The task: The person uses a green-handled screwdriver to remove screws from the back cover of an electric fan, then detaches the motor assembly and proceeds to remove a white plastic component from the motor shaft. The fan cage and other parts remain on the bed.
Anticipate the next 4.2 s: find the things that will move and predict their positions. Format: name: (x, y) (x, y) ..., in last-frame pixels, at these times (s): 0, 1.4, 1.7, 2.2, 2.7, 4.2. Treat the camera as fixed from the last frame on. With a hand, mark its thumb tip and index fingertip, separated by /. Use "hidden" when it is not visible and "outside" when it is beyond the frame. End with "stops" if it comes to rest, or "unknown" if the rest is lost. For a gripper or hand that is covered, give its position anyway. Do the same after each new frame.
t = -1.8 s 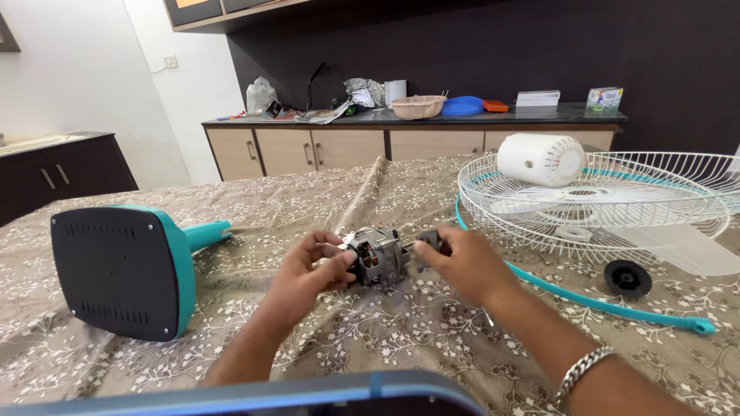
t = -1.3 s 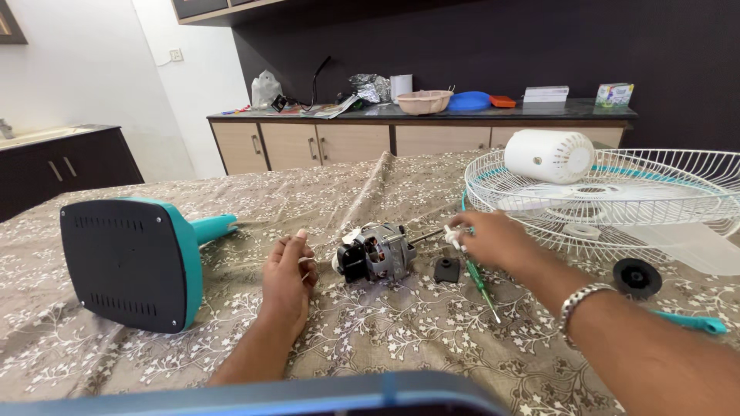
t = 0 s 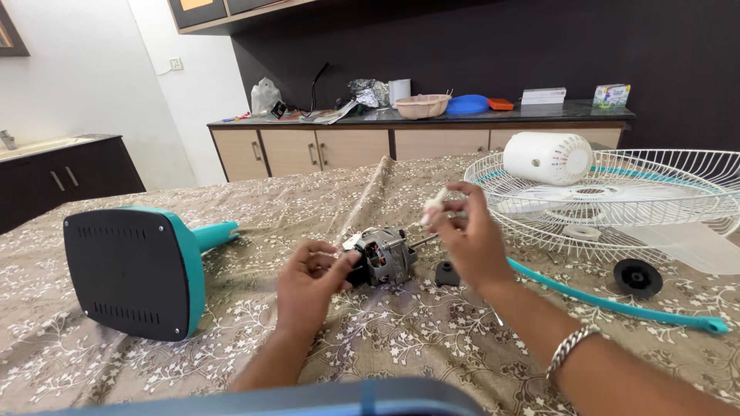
small white plastic gear: (435, 208) (375, 264) (383, 275) (383, 268) (380, 271) (367, 280)
left hand: (348, 264)/(334, 261) (364, 281)/(371, 262) (367, 290)/(373, 264) (360, 276)/(356, 242) (363, 270)/(370, 258) (337, 265)/(341, 245)
right hand: (434, 212)/(447, 191) (379, 268)/(376, 254) (364, 287)/(372, 259) (393, 272)/(385, 230) (391, 266)/(367, 256) (363, 304)/(362, 270)

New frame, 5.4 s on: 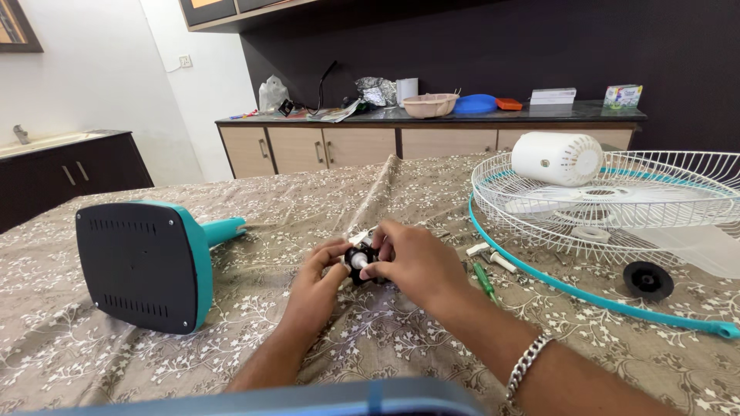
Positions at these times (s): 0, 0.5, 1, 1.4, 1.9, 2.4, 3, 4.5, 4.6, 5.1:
black plastic gearbox cover: (458, 272) (458, 272) (458, 272) (458, 272) (458, 272) (458, 272) hidden (366, 268) stops
metal fan motor assembly: (370, 253) (380, 256) (384, 246) (389, 246) (384, 245) (381, 241) (379, 252) (382, 264) stops
left hand: (345, 264)/(353, 248) (370, 272)/(353, 246) (371, 270)/(365, 246) (361, 288)/(363, 245) (370, 288)/(365, 247) (362, 284)/(360, 245) (368, 272)/(352, 252) (359, 269)/(353, 253) (360, 271)/(352, 253) (352, 264)/(351, 259)
right hand: (365, 277)/(380, 254) (382, 283)/(401, 244) (376, 285)/(378, 261) (376, 269)/(380, 262) (368, 263)/(379, 262) (365, 256)/(374, 261) (388, 242)/(403, 251) (366, 254)/(358, 248) stops

